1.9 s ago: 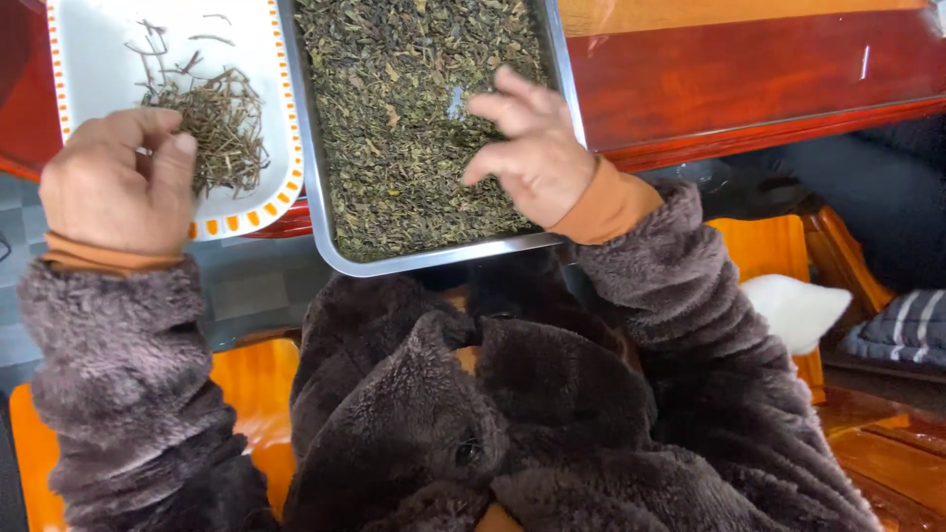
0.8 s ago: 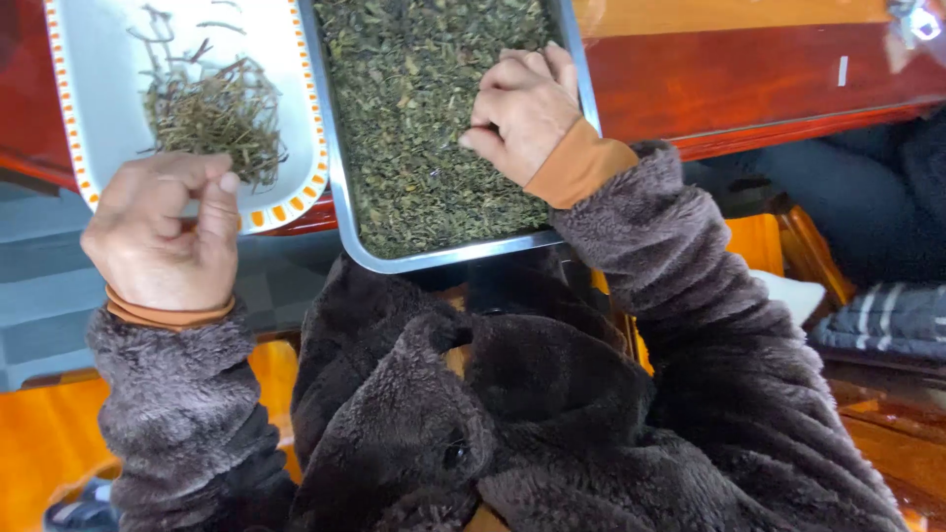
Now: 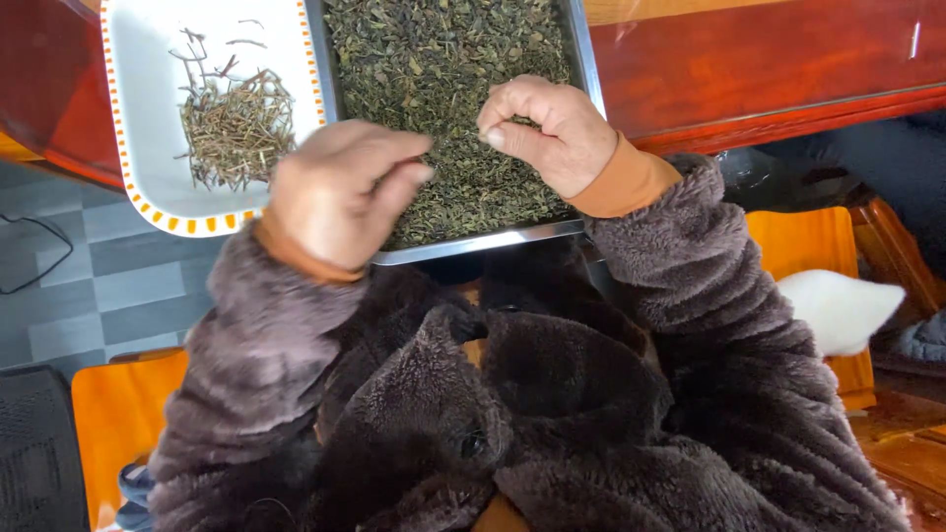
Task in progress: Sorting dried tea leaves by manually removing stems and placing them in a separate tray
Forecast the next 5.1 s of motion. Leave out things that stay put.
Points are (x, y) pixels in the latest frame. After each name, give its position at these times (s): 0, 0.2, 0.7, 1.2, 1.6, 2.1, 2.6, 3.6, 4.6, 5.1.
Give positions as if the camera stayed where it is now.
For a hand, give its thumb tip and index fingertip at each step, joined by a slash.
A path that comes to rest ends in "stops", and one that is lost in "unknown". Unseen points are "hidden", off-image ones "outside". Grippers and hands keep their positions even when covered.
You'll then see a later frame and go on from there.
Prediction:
thin dried tea stem: (482, 134) (481, 139) (412, 117) hidden hidden hidden hidden hidden hidden hidden
thin dried tea stem: hidden hidden hidden hidden hidden (522, 106) (534, 91) (446, 132) (462, 128) (471, 126)
left hand: (428, 169)/(426, 141) (488, 150)/(486, 126) (408, 105)/(406, 116) (218, 108)/(203, 90) (344, 115)/(334, 97) (383, 121)/(380, 134) (396, 151)/(402, 155) (401, 152)/(407, 147) (374, 142)/(385, 156) (427, 156)/(447, 161)
right hand: (486, 131)/(481, 136) (485, 142)/(485, 144) (492, 139)/(490, 138) (498, 146)/(494, 148) (492, 134)/(501, 149) (526, 97)/(533, 112) (538, 90)/(538, 101) (446, 131)/(452, 132) (430, 149)/(442, 149) (474, 119)/(476, 124)

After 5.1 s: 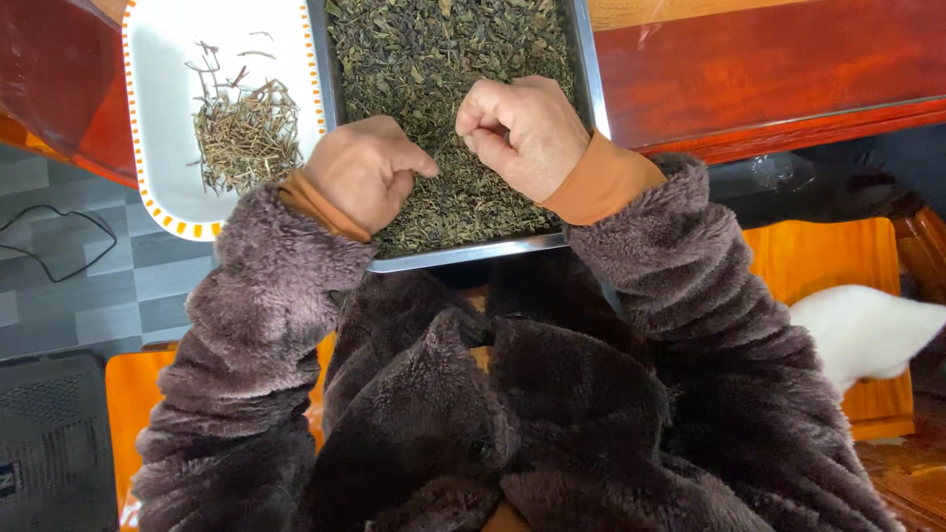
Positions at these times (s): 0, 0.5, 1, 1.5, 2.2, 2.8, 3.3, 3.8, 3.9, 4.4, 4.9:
left hand: (423, 164)/(443, 169) (443, 179)/(441, 183) (400, 144)/(399, 156) (266, 131)/(248, 97) (410, 181)/(400, 173) (265, 112)/(266, 140) (356, 114)/(356, 128) (463, 132)/(466, 126) (440, 140)/(443, 156) (457, 173)/(448, 149) (438, 146)/(434, 159)
right hand: (467, 128)/(466, 135) (487, 123)/(470, 126) (478, 144)/(474, 133) (418, 175)/(421, 181) (411, 151)/(421, 160) (543, 178)/(530, 188) (539, 119)/(506, 110) (537, 146)/(514, 130) (536, 147)/(515, 130) (538, 145)/(515, 129) (514, 95)/(517, 103)

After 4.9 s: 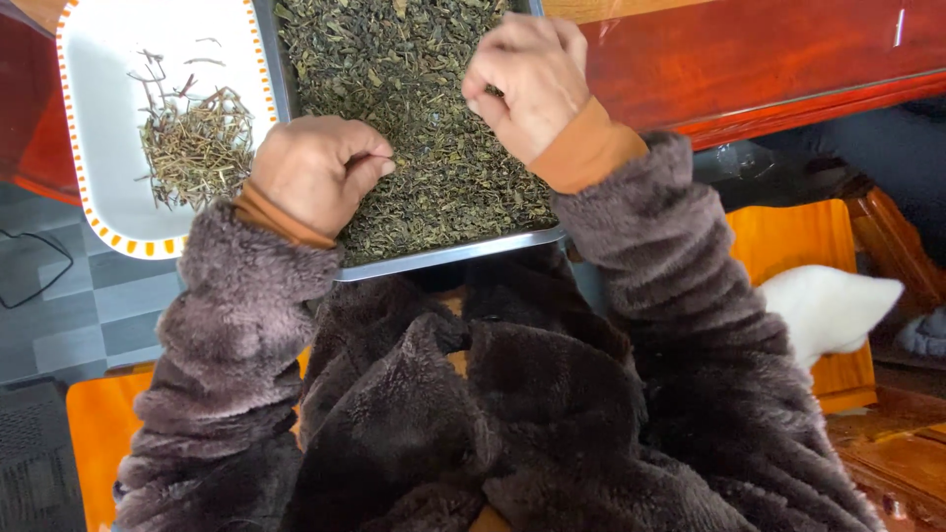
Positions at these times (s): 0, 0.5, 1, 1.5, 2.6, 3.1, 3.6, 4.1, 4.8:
thin dried tea stem: (395, 160) (378, 172) (379, 174) (411, 164) hidden hidden hidden hidden hidden
left hand: (399, 153)/(396, 166) (375, 174)/(373, 164) (373, 173)/(377, 167) (412, 176)/(404, 153) (162, 138)/(160, 149) (329, 107)/(339, 119) (359, 102)/(353, 103) (345, 108)/(341, 111) (367, 134)/(357, 127)
right hand: (473, 99)/(476, 107) (449, 99)/(438, 94) (443, 100)/(443, 109) (437, 148)/(440, 153) (500, 172)/(505, 173) stops

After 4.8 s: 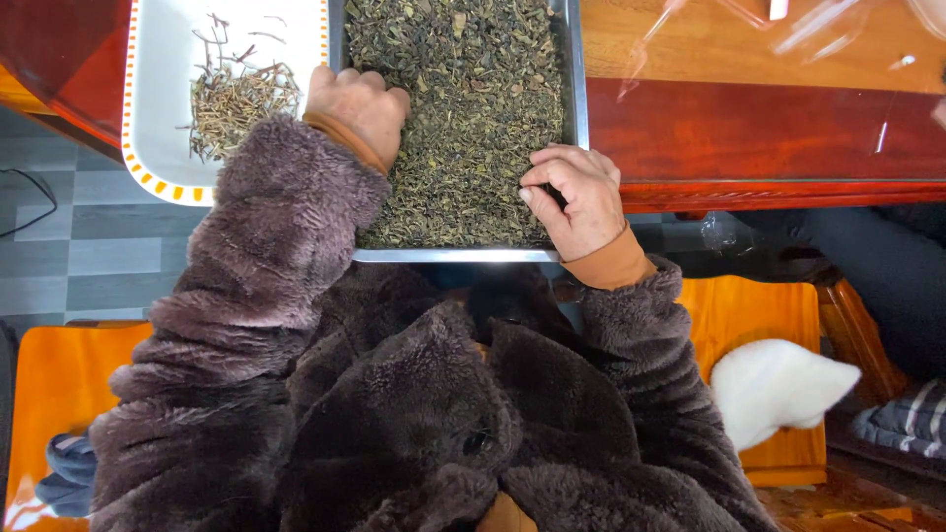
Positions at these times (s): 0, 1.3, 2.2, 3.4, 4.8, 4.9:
thin dried tea stem: hidden hidden (448, 162) (469, 177) (443, 168) (443, 169)
left hand: (405, 130)/(397, 122) (453, 170)/(457, 178) (443, 162)/(445, 164) (462, 171)/(465, 178) (437, 160)/(433, 168) (436, 158)/(432, 167)
right hand: (523, 190)/(527, 188) (523, 189)/(525, 186) (502, 178)/(501, 180) (470, 177)/(477, 181) (481, 189)/(480, 182) (480, 185)/(479, 180)

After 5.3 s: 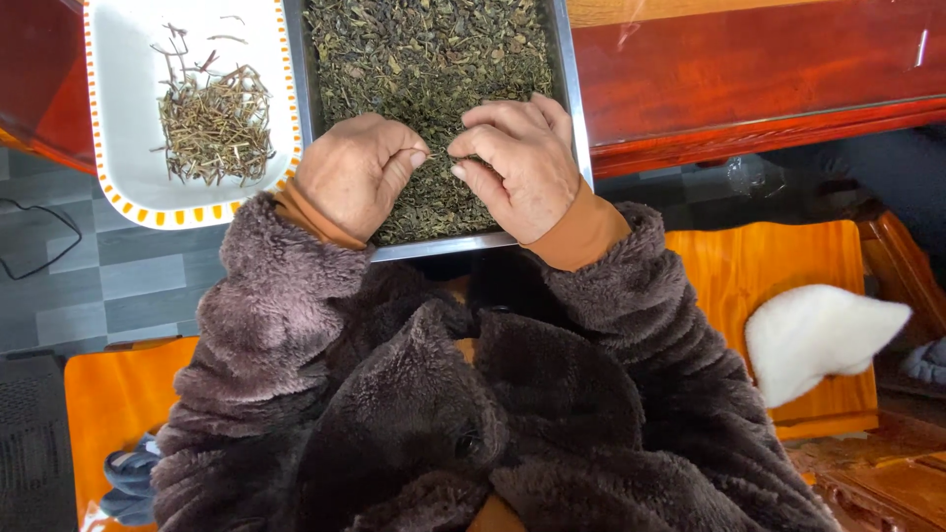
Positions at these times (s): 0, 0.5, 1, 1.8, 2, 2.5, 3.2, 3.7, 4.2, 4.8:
thin dried tea stem: hidden hidden hidden hidden hidden hidden hidden (454, 122) (454, 136) (478, 121)
left hand: (421, 151)/(421, 161) (424, 162)/(429, 169) (433, 158)/(435, 158) (394, 158)/(393, 176) (437, 182)/(424, 158) (409, 113)/(412, 126) (457, 157)/(460, 165) (451, 130)/(449, 142) (453, 142)/(447, 148) (425, 137)/(439, 140)
right hand: (459, 166)/(456, 155) (464, 155)/(460, 166) (452, 156)/(458, 168) (462, 175)/(457, 167) (489, 167)/(474, 161) (520, 156)/(507, 147) (518, 155)/(502, 148) (522, 146)/(509, 139) (463, 126)/(462, 135) (489, 112)/(484, 131)

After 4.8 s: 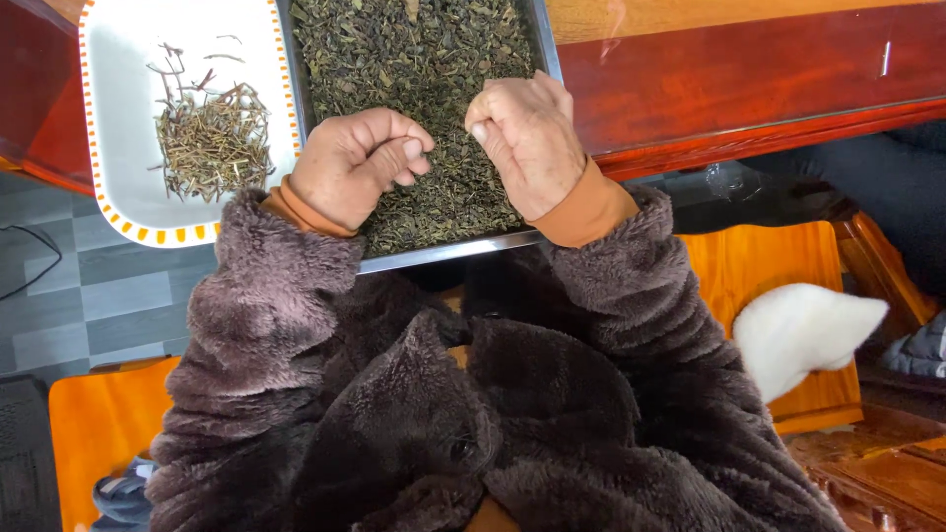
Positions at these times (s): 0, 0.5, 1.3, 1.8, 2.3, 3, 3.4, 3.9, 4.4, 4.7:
thin dried tea stem: (470, 130) (450, 145) hidden hidden hidden hidden hidden hidden hidden hidden
left hand: (419, 146)/(432, 150) (449, 164)/(450, 151) (212, 123)/(237, 141) (295, 129)/(289, 129) (388, 144)/(387, 148) (420, 148)/(427, 137) (458, 190)/(454, 167) (455, 175)/(453, 173) (374, 149)/(390, 171) (278, 117)/(288, 126)
right hand: (481, 121)/(476, 140) (464, 135)/(455, 142) (548, 146)/(519, 143) (531, 112)/(512, 118) (545, 151)/(539, 151) (527, 135)/(504, 123) (518, 146)/(500, 133) (513, 151)/(501, 135) (513, 89)/(512, 90) (542, 110)/(523, 99)

